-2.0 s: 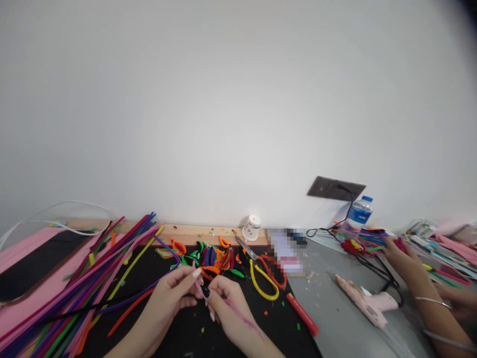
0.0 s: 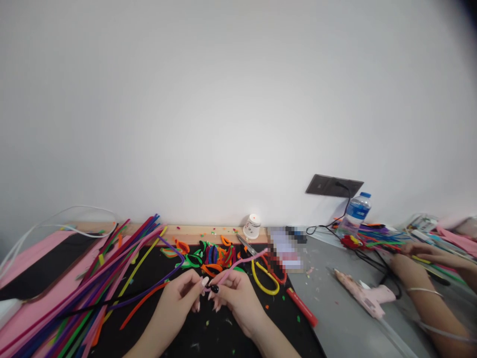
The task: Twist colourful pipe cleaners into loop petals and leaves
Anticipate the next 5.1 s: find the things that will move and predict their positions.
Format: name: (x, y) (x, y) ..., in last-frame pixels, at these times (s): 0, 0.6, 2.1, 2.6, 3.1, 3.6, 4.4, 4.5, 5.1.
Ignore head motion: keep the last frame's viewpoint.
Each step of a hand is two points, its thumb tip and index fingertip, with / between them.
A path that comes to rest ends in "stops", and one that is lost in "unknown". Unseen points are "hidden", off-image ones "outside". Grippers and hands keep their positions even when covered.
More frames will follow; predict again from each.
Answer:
pink pipe cleaner: (234, 266) (232, 271) (224, 264) (224, 264) (230, 263) (231, 262) (231, 265) (231, 264) (224, 270)
left hand: (210, 279)/(202, 297) (209, 280)/(202, 298) (211, 302)/(204, 315) (217, 306)/(206, 317) (215, 288)/(216, 296) (216, 287)/(211, 302) (212, 284)/(209, 296) (210, 286)/(208, 299) (209, 308)/(208, 323)
right hand: (213, 288)/(211, 284) (211, 287)/(213, 290) (214, 285)/(222, 291) (213, 285)/(222, 291) (218, 278)/(224, 286) (218, 279)/(222, 287) (220, 276)/(224, 285) (220, 276)/(224, 285) (213, 287)/(219, 294)

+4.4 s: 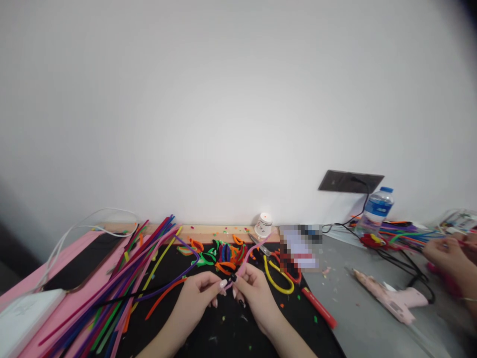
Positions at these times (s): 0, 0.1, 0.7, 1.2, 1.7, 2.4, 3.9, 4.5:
pink pipe cleaner: (244, 263) (244, 262) (237, 267) (257, 259) (256, 267) (249, 263) (254, 305) (262, 289)
left hand: (226, 281)/(224, 293) (225, 283)/(223, 295) (224, 304)/(224, 318) (226, 279)/(227, 279) (225, 277)/(227, 283) (226, 289)/(229, 291) (228, 297)/(230, 310) (224, 275)/(225, 283)
right hand: (233, 273)/(237, 283) (234, 273)/(238, 282) (227, 284)/(234, 291) (238, 271)/(241, 277) (233, 276)/(237, 280) (234, 273)/(239, 281) (230, 283)/(237, 303) (235, 273)/(233, 292)

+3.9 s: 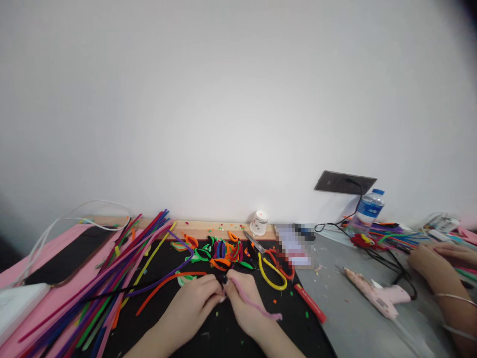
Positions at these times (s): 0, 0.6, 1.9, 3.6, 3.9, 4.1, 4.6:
pink pipe cleaner: (247, 301) (256, 286) (251, 291) (250, 285) (241, 281) (238, 273) (238, 270)
left hand: (221, 294)/(224, 306) (218, 272)/(219, 279) (220, 274)/(220, 284) (221, 281)/(220, 296) (222, 299)/(217, 314) (225, 295)/(220, 309) (221, 273)/(223, 284)
right hand: (225, 279)/(231, 299) (229, 270)/(227, 288) (224, 274)/(221, 292) (229, 272)/(237, 294) unknown

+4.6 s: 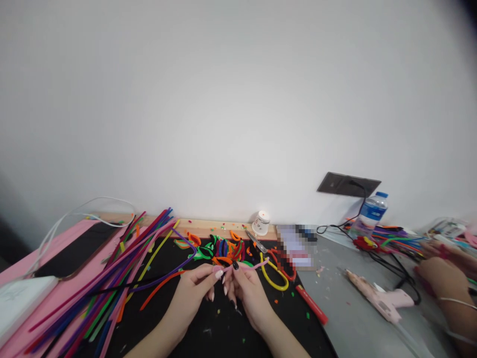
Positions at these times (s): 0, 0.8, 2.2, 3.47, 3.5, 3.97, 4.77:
pink pipe cleaner: (240, 268) (239, 279) (234, 284) (239, 275) (239, 275) (230, 280) (233, 277)
left hand: (224, 271)/(225, 282) (225, 303)/(218, 317) (222, 295)/(216, 309) (225, 279)/(222, 293) (225, 280)/(222, 294) (222, 297)/(221, 313) (219, 276)/(215, 289)
right hand: (234, 263)/(225, 281) (227, 282)/(241, 300) (223, 286)/(232, 304) (237, 266)/(243, 283) (237, 266)/(242, 284) (223, 283)/(230, 306) (230, 272)/(237, 290)

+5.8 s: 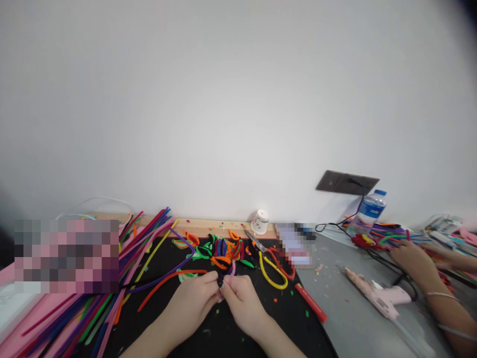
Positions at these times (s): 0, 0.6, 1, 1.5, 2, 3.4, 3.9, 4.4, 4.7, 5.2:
pink pipe cleaner: (229, 279) (232, 276) (233, 271) (232, 272) (230, 272) (230, 257) (230, 256) (230, 255) (230, 254) (228, 260)
pink hot glue gun: (374, 293) (374, 293) (374, 293) (374, 293) (374, 293) hidden (368, 281) (329, 270) (285, 269) (259, 274)
left hand: (220, 291)/(220, 305) (220, 270)/(222, 270) (224, 278)/(223, 274) (220, 275)/(222, 275) (218, 270)/(219, 270) (214, 264)/(213, 260) (214, 264)/(213, 259) (214, 266)/(214, 262) (214, 268)/(215, 262) (221, 270)/(220, 267)
right hand: (223, 281)/(229, 302) (232, 272)/(237, 289) (234, 267)/(238, 286) stops

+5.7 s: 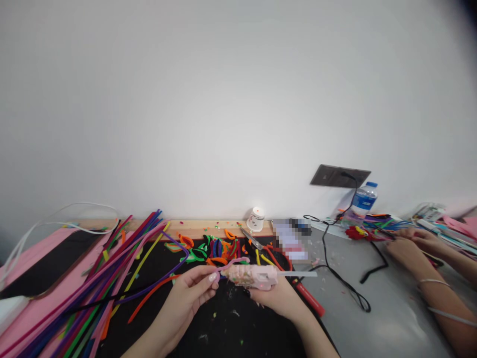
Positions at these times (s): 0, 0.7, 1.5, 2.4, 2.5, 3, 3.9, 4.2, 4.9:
pink pipe cleaner: (227, 266) (226, 262) (221, 255) (218, 256) (217, 256) (216, 258) stops

